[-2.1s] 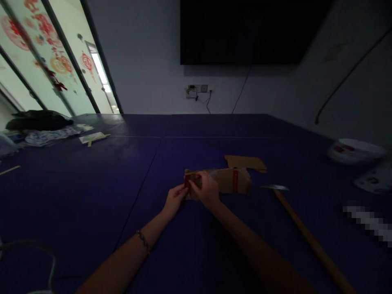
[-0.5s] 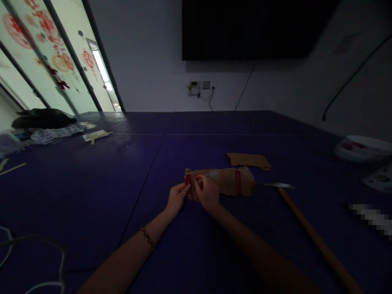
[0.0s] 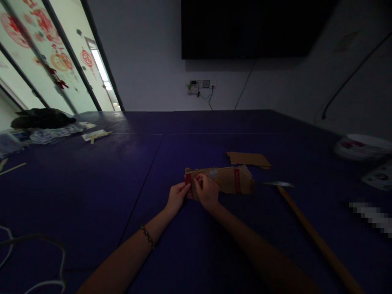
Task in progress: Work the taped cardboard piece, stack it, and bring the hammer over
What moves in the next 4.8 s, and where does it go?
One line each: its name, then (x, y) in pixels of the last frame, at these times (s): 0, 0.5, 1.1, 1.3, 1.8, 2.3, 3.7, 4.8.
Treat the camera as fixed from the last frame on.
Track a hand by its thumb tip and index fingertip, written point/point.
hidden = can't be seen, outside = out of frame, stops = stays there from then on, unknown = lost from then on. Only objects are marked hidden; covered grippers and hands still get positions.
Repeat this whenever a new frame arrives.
right hand: (196, 179)/(195, 181) (196, 181)/(194, 183) (206, 176)/(205, 179) (203, 171)/(204, 177) (194, 181)/(194, 181) (195, 182)/(194, 183) (196, 177)/(200, 180) (208, 177)/(206, 182)

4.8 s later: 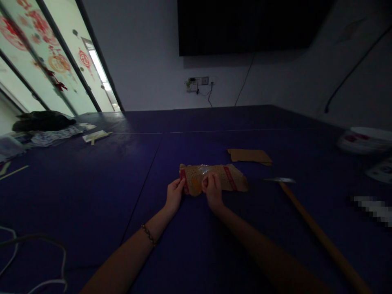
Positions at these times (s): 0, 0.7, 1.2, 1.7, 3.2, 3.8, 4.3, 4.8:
right hand: (208, 174)/(206, 180) (193, 184)/(195, 185) (193, 185)/(191, 186) (193, 185)/(192, 186) (191, 184)/(192, 184) (194, 183)/(192, 183) (195, 184)/(193, 187) (203, 172)/(204, 180)

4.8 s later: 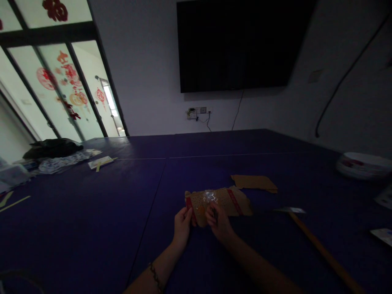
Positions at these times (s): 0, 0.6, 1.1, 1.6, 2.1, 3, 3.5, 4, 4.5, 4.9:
cardboard piece with red tape: (219, 203) (221, 202) (222, 206) (223, 209) (224, 209) (221, 208) (218, 211) stops
bunch of dark nails: hidden hidden hidden hidden hidden (208, 218) (209, 225) (202, 235) (190, 235) (170, 237)
left hand: (193, 208)/(194, 217) (195, 210)/(196, 217) (193, 209)/(194, 217) (193, 209)/(194, 217) (196, 211)/(196, 218) (196, 211)/(187, 203) (188, 216)/(185, 209) (201, 243)/(205, 246) (189, 240)/(192, 242) (121, 238)/(123, 240)
right hand: (210, 202)/(211, 212) (201, 210)/(199, 212) (200, 214)/(198, 217) (203, 205)/(205, 206) (202, 211)/(199, 212) (208, 206)/(209, 214) (215, 209)/(207, 215) (211, 217)/(198, 224) (199, 226)/(189, 224) (200, 224)/(187, 227)

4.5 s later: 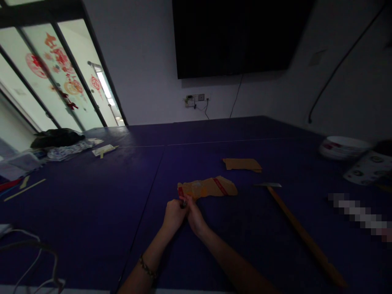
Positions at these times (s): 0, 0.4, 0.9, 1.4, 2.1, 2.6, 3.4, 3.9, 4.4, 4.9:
cardboard piece with red tape: (207, 188) (207, 188) (207, 188) (207, 188) (206, 189) (202, 182) (199, 182) (191, 176) (215, 175) (155, 171)
plain brown cardboard piece: (243, 164) (243, 164) (243, 164) (243, 164) (243, 164) (240, 163) (237, 153) (197, 186) (194, 187) (144, 176)
bunch of dark nails: (184, 203) (168, 205) (149, 208) (132, 210) (127, 213) stops
left hand: (185, 209)/(186, 211) (129, 209)/(131, 211) (129, 214)/(128, 214) (132, 211)/(126, 214) (184, 196)/(174, 191) (181, 189)/(177, 186) (177, 187)/(176, 184) (180, 190)/(178, 185) (184, 190)/(182, 186) (140, 186)/(135, 183)
right hand: (192, 197)/(184, 197) (192, 196)/(182, 199) (193, 195)/(182, 201) (192, 195)/(182, 203) (210, 182)/(209, 180) (252, 165)/(259, 166) (245, 158)/(246, 155) (208, 184)/(214, 176) (208, 184)/(213, 179) (214, 183)/(214, 184)

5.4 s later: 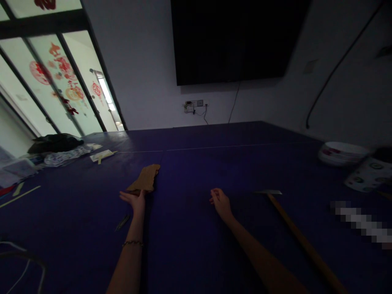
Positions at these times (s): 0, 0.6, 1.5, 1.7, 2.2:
cardboard piece with red tape: (147, 185) (137, 198) stops
wooden-handled hammer: (296, 231) (294, 228) (147, 233) (129, 231) (124, 228)
right hand: (212, 192)/(211, 192) (274, 207)/(281, 210) (150, 210)/(155, 213) (139, 216)/(143, 215) (170, 223)/(172, 224)

